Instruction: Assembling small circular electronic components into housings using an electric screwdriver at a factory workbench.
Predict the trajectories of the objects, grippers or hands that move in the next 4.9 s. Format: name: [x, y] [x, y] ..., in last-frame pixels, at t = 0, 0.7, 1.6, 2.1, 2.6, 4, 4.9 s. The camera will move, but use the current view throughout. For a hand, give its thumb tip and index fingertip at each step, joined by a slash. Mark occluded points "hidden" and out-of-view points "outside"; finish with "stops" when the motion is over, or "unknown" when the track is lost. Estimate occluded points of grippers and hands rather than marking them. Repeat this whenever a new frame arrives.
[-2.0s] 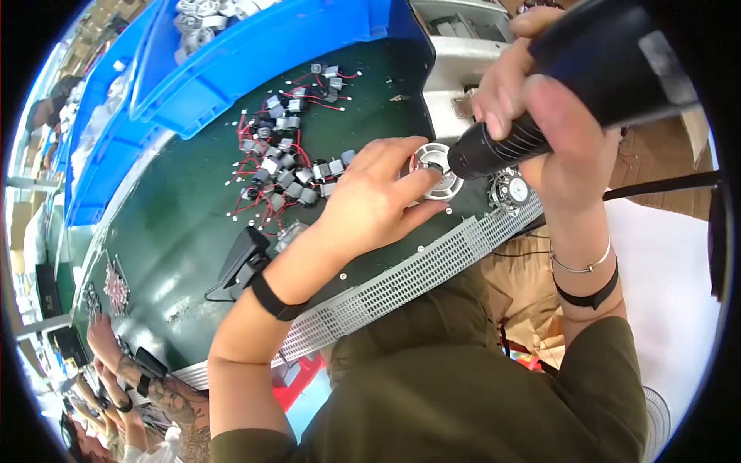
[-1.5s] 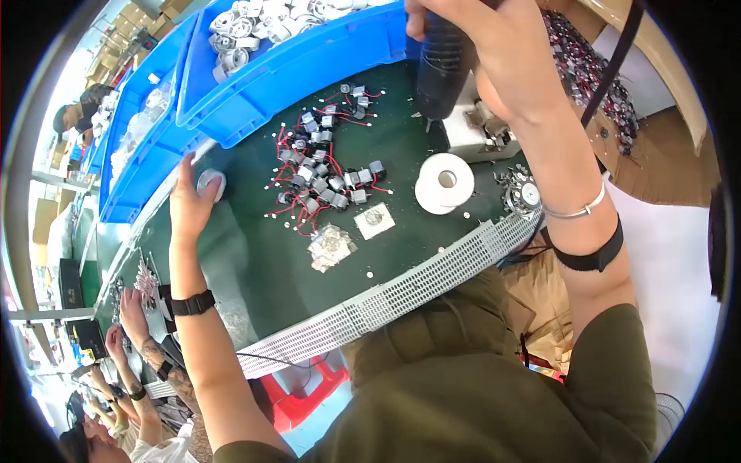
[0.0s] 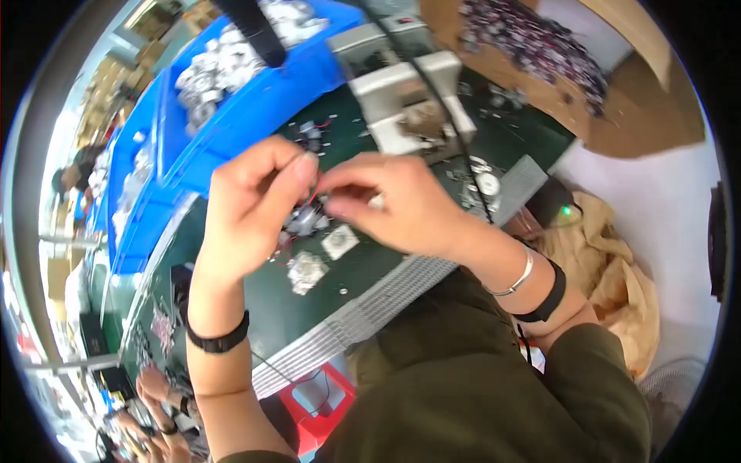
round white plastic housing: hidden hidden hidden hidden [228, 108] [386, 198] [378, 196]
small motor with red wires: hidden hidden [304, 167] [322, 181] [352, 207] [430, 155] [379, 193]
left hand: [302, 170]/[299, 182] [364, 276]/[366, 264] [309, 176]/[301, 163] [313, 208]/[296, 196] [226, 115]/[226, 94] [380, 194]/[350, 209] [383, 234]/[336, 194]
right hand: [327, 227]/[313, 187] [560, 220]/[557, 218] [387, 299]/[377, 279] [327, 223]/[298, 184] [357, 232]/[345, 195] [430, 170]/[424, 141] [300, 51]/outside

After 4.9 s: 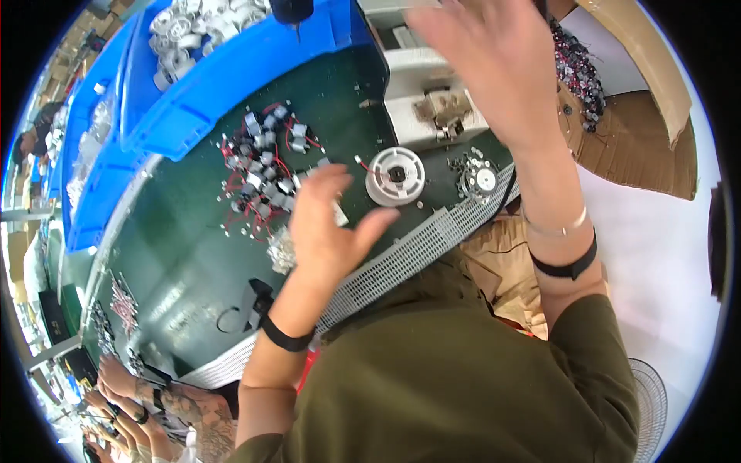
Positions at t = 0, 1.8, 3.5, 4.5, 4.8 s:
black electric screwdriver: [292, 9] [547, 105] [461, 136] hidden hidden
round white plastic housing: [396, 176] [403, 177] [434, 167] [424, 172] [438, 172]
left hand: [392, 214]/[354, 167] [405, 202]/[399, 176] [437, 202]/[425, 174] [440, 201]/[430, 182] [443, 212]/[431, 184]
right hand: [392, 15]/outside [553, 68]/[535, 20] [534, 93]/[512, 58] unknown

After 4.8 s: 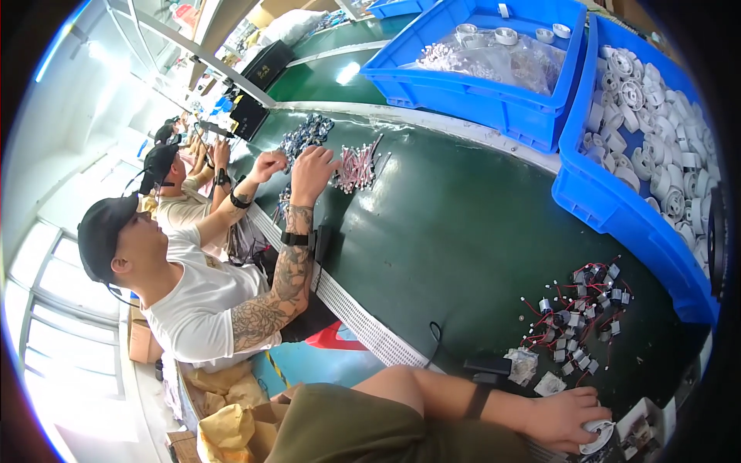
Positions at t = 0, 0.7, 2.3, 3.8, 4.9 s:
round white plastic housing: [596, 435] [604, 417] [446, 172] stops
round white plastic housing: hidden hidden hidden [539, 423] [590, 420]
small motor with red wires: hidden hidden hidden [613, 319] [605, 441]
left hand: [567, 454]/[588, 438] [579, 424]/[602, 409] unknown

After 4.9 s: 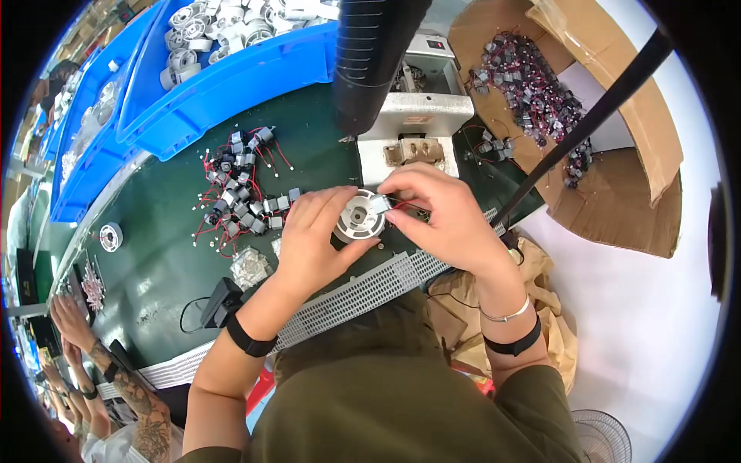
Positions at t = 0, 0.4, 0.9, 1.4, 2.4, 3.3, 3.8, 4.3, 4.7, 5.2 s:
black electric screwdriver: [376, 52] [376, 52] outside [566, 99] [541, 111] [518, 110] [513, 119] [515, 139] [463, 32] outside
round white plastic housing: [359, 216] [352, 213] [378, 214] [376, 213] [361, 214] [359, 215] [362, 215] [366, 216] [163, 208] hidden
small motor with red wires: [380, 204] [356, 215] hidden hidden [357, 218] [363, 214] [365, 214] [370, 216] [177, 198] hidden
left hand: [368, 240]/[353, 192] [372, 235]/[344, 187] [391, 239]/[391, 200] [384, 242]/[382, 213] [359, 245]/[357, 221] [366, 243]/[363, 221] [368, 243]/[366, 219] [369, 247]/[368, 221] [189, 210]/[160, 188] [143, 70]/[136, 52]
right hand: [393, 215]/[383, 189] [366, 225]/[364, 199] outside [552, 87]/[528, 33] [489, 100]/[491, 64] [475, 111]/[433, 49] [455, 121]/[427, 59] [397, 135]/[415, 76] [370, 27]/outside [295, 149]/[282, 126]

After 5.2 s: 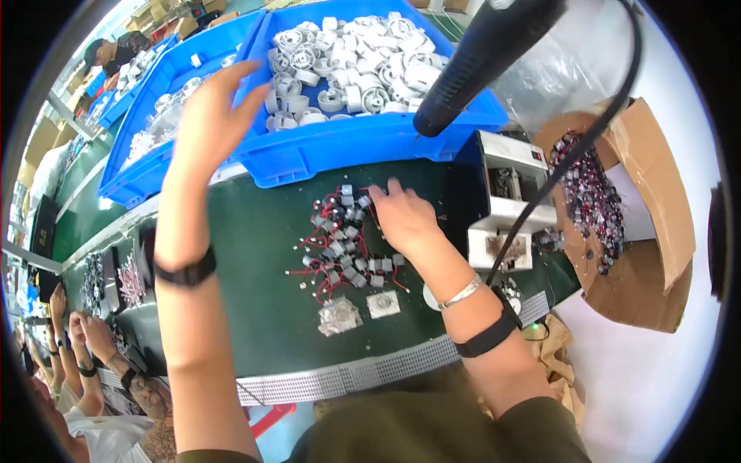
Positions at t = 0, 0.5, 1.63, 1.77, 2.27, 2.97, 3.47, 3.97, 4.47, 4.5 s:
black electric screwdriver: [486, 58] [486, 58] [486, 58] [486, 58] [432, 95] [597, 216] [599, 241] [585, 227] [591, 232] [590, 233]
small motor with red wires: hidden [363, 224] [458, 290] [455, 287] stops
left hand: [263, 89]/[255, 65] [290, 122]/[297, 102] [446, 304]/[454, 262] [449, 312]/[456, 265] [457, 299]/[468, 284] [440, 315]/[450, 291] [442, 315]/[451, 293] stops
right hand: [388, 215]/[379, 190] [369, 225]/[362, 202] [464, 299]/[463, 278] [462, 297]/[459, 272] [461, 10]/[452, 16] [566, 233]/[597, 204] [570, 248]/[577, 205] [570, 255]/[562, 198] [552, 266]/[552, 209] [549, 269]/[550, 212]

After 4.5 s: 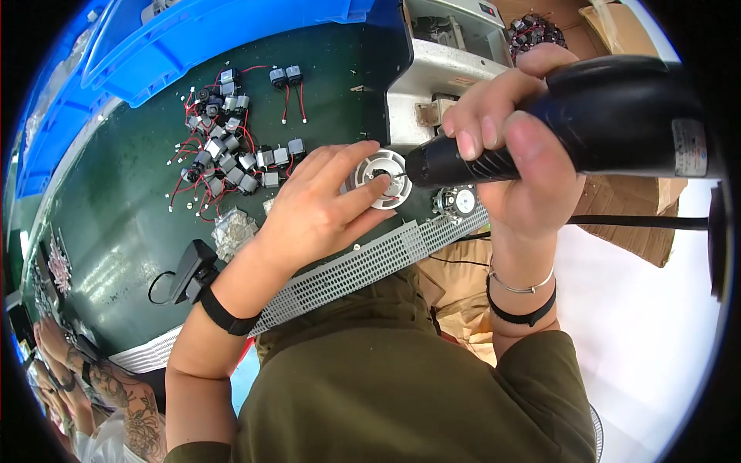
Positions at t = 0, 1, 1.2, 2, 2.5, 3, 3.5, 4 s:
black electric screwdriver: [567, 127] [512, 11] outside stops
round white plastic housing: [382, 179] [104, 180] [81, 213] stops
round white plastic housing: hidden hidden hidden hidden [361, 165] [373, 180] stops
small motor with red wires: [381, 178] [105, 180] hidden hidden hidden hidden hidden hidden
small motor with red wires: hidden hidden hidden hidden [440, 97] [404, 168] [413, 161] [378, 176]
left hand: [377, 212]/[381, 182] [119, 183]/[94, 168] [80, 189]/[54, 188] [214, 9]/outside [356, 190]/[369, 112] [373, 215]/[372, 161] [380, 231]/[374, 155] [379, 206]/[376, 150]
right hand: [537, 141]/[530, 48] [551, 32]/[548, 13] [329, 172]/[301, 144] [300, 162]/[285, 137] [419, 119]/[434, 81] [415, 183]/[413, 153] [414, 181]/[419, 149] [392, 191]/[398, 177]

